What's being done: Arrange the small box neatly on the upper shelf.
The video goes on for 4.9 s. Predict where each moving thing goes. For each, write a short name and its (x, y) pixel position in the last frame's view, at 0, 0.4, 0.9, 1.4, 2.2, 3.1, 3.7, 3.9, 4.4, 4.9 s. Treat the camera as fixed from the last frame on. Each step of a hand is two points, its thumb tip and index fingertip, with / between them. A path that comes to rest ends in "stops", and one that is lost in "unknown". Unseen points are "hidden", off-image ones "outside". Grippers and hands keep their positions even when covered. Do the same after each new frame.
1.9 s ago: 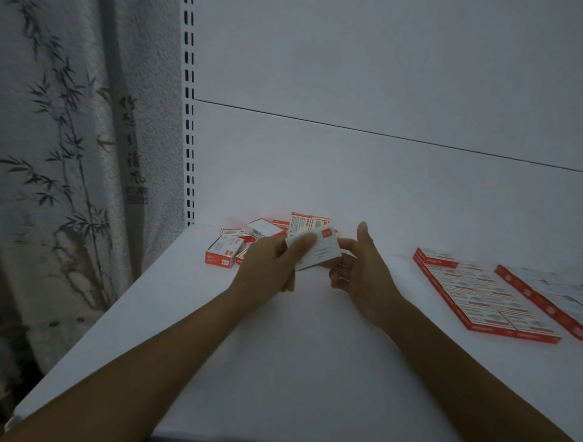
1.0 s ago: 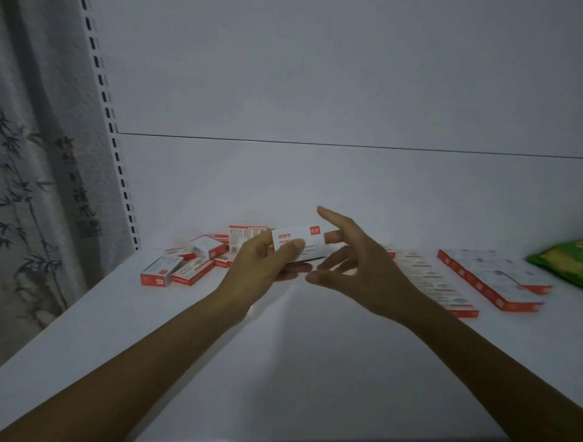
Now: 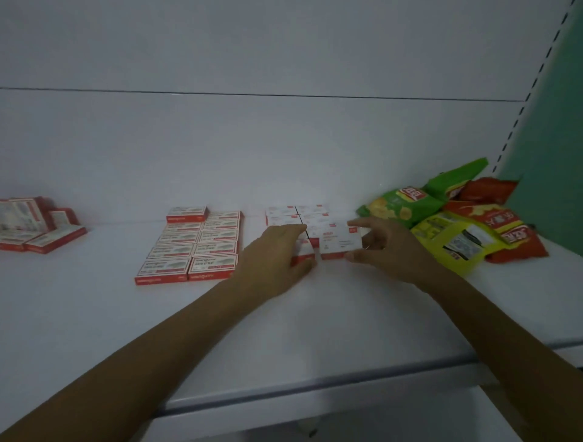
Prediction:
white box with red logo: (340, 241) (330, 250) (329, 254) (328, 249) (347, 248) stops
red and white staple box: (56, 239) (56, 239) (56, 239) (56, 239) hidden (49, 264) (17, 252) (11, 250) (9, 250) outside
left hand: (314, 256)/(308, 220) (316, 258)/(309, 231) (314, 254)/(312, 232) (319, 260)/(305, 227) (23, 284)/(26, 236) outside/(19, 258) outside outside outside outside
right hand: (345, 256)/(343, 223) (334, 255)/(334, 223) (331, 252)/(332, 223) (323, 254)/(330, 222) (12, 263)/(31, 223) (40, 256)/(43, 240) outside outside/(9, 240) outside/(6, 241) outside

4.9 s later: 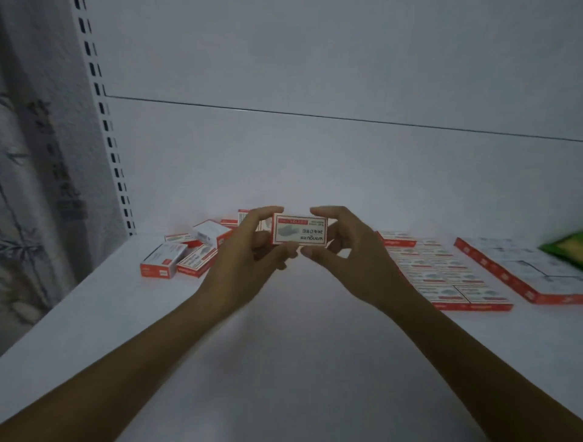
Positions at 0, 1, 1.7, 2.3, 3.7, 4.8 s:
red and white staple box: (300, 230) (481, 226) (481, 240) (436, 241) (430, 238) (430, 238)
red and white staple box: (270, 225) (270, 225) (270, 225) (270, 225) (270, 225) (281, 253)
left hand: (294, 245)/(285, 213) (482, 232)/(470, 228) (478, 258)/(476, 232) (455, 257)/(423, 238) (304, 266)/(298, 234) (261, 247)/(263, 242)
right hand: (303, 245)/(312, 211) (488, 243)/(493, 214) (483, 231)/(471, 229) (436, 250)/(430, 233) (314, 253)/(311, 241) (286, 245)/(284, 237)

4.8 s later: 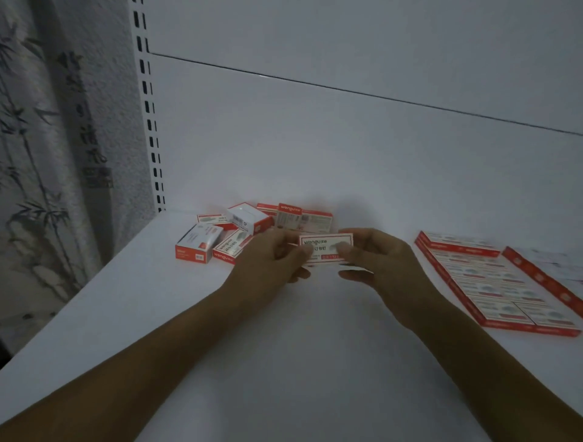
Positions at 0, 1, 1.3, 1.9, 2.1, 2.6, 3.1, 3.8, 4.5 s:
red and white staple box: (326, 248) (332, 241) (427, 231) (454, 255) (451, 256) (448, 253) (454, 251) stops
red and white staple box: (289, 217) (289, 217) (289, 217) (289, 217) (289, 217) (289, 217) (289, 217) (289, 217) (307, 250)
left hand: (310, 241)/(310, 235) (329, 260)/(325, 220) (440, 254)/(432, 209) (468, 258)/(446, 238) (462, 259)/(447, 240) (478, 262)/(445, 233) (488, 256)/(468, 243) (312, 266)/(299, 245) (306, 257)/(295, 226)
right hand: (339, 242)/(335, 232) (333, 263)/(342, 222) (438, 255)/(451, 211) (472, 261)/(470, 238) (485, 271)/(475, 252) (480, 267)/(466, 242) (489, 257)/(477, 239) (302, 259)/(303, 242) (311, 268)/(318, 242)

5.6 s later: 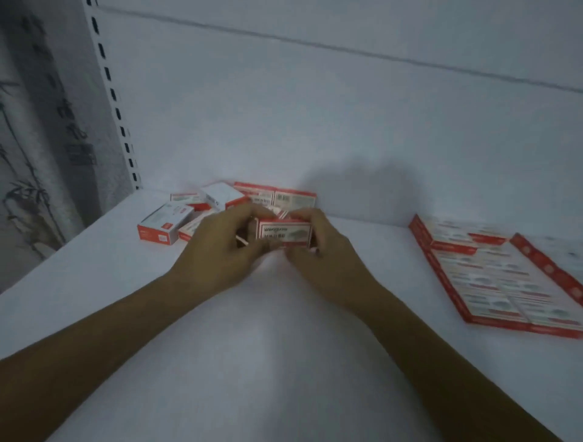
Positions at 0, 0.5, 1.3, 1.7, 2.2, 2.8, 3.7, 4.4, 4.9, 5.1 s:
red and white staple box: (283, 232) (516, 210) (500, 246) (500, 244) (493, 245) (497, 244) stops
red and white staple box: (196, 226) (196, 226) (196, 226) (196, 226) (196, 226) (196, 226) (251, 258) (259, 237) (270, 208) (343, 210)
left hand: (280, 237)/(278, 218) (529, 214)/(511, 200) (479, 247)/(467, 233) (487, 256)/(467, 231) (474, 260)/(454, 235) (344, 258)/(336, 229) (219, 255)/(227, 232) (228, 251)/(239, 226) (243, 210)/(244, 205) (320, 203)/(326, 205)
right hand: (286, 243)/(286, 213) (542, 229)/(536, 188) (519, 255)/(508, 235) (515, 259)/(499, 239) (504, 257)/(503, 254) (332, 244)/(338, 221) (218, 272)/(249, 222) (222, 267)/(253, 206) (269, 237)/(281, 176) (355, 227)/(371, 167)

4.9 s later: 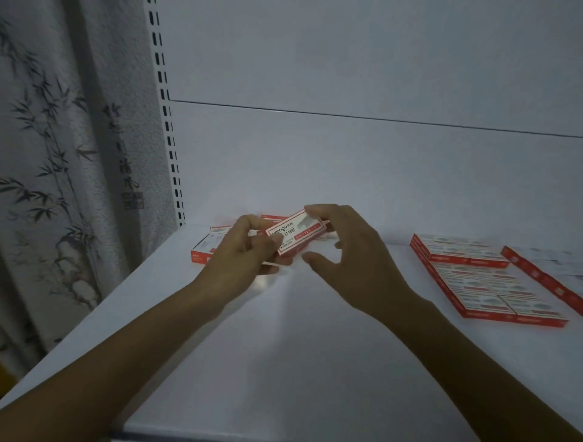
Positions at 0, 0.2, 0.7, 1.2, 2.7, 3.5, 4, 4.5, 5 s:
red and white staple box: (296, 231) (352, 230) (487, 250) (461, 269) stops
red and white staple box: (291, 245) (291, 245) (291, 245) (291, 245) (291, 245) (291, 245) (295, 259) (299, 274) (309, 276)
left hand: (280, 231)/(280, 229) (336, 223)/(340, 225) (481, 235)/(481, 237) (445, 268)/(437, 250) (466, 280)/(446, 243) (314, 291)/(308, 253) (283, 262)/(289, 226) (304, 286)/(292, 241) (299, 290)/(301, 254)
right hand: (300, 251)/(306, 206) (363, 240)/(370, 197) (506, 265)/(509, 238) (481, 278)/(475, 267) (481, 279)/(474, 253) (326, 283)/(316, 261) (272, 270)/(278, 252) (321, 255)/(322, 240) (300, 275)/(319, 245)

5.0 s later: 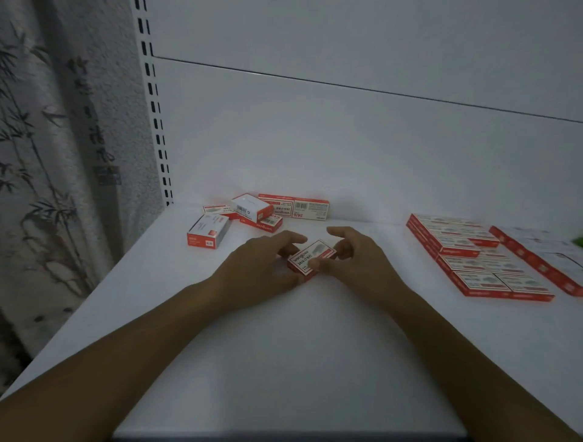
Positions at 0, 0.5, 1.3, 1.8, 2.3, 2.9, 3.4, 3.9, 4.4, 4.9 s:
red and white staple box: (312, 257) (315, 251) (301, 252) (310, 220) (475, 213) (516, 249) (512, 247) (525, 248) stops
left hand: (310, 273)/(309, 236) (295, 256)/(305, 230) (287, 255)/(292, 237) (296, 223)/(302, 208) (456, 206)/(455, 187) (498, 258)/(508, 244) (490, 263)/(471, 236) (476, 263)/(461, 241) (438, 227)/(441, 217) (274, 237)/(280, 221)
right hand: (309, 258)/(324, 226) (306, 258)/(321, 230) (316, 253)/(320, 242) (317, 231)/(327, 195) (464, 227)/(472, 191) (509, 250)/(500, 229) (499, 250)/(499, 230) (501, 257)/(494, 241) (483, 232)/(474, 219) (295, 252)/(297, 237)

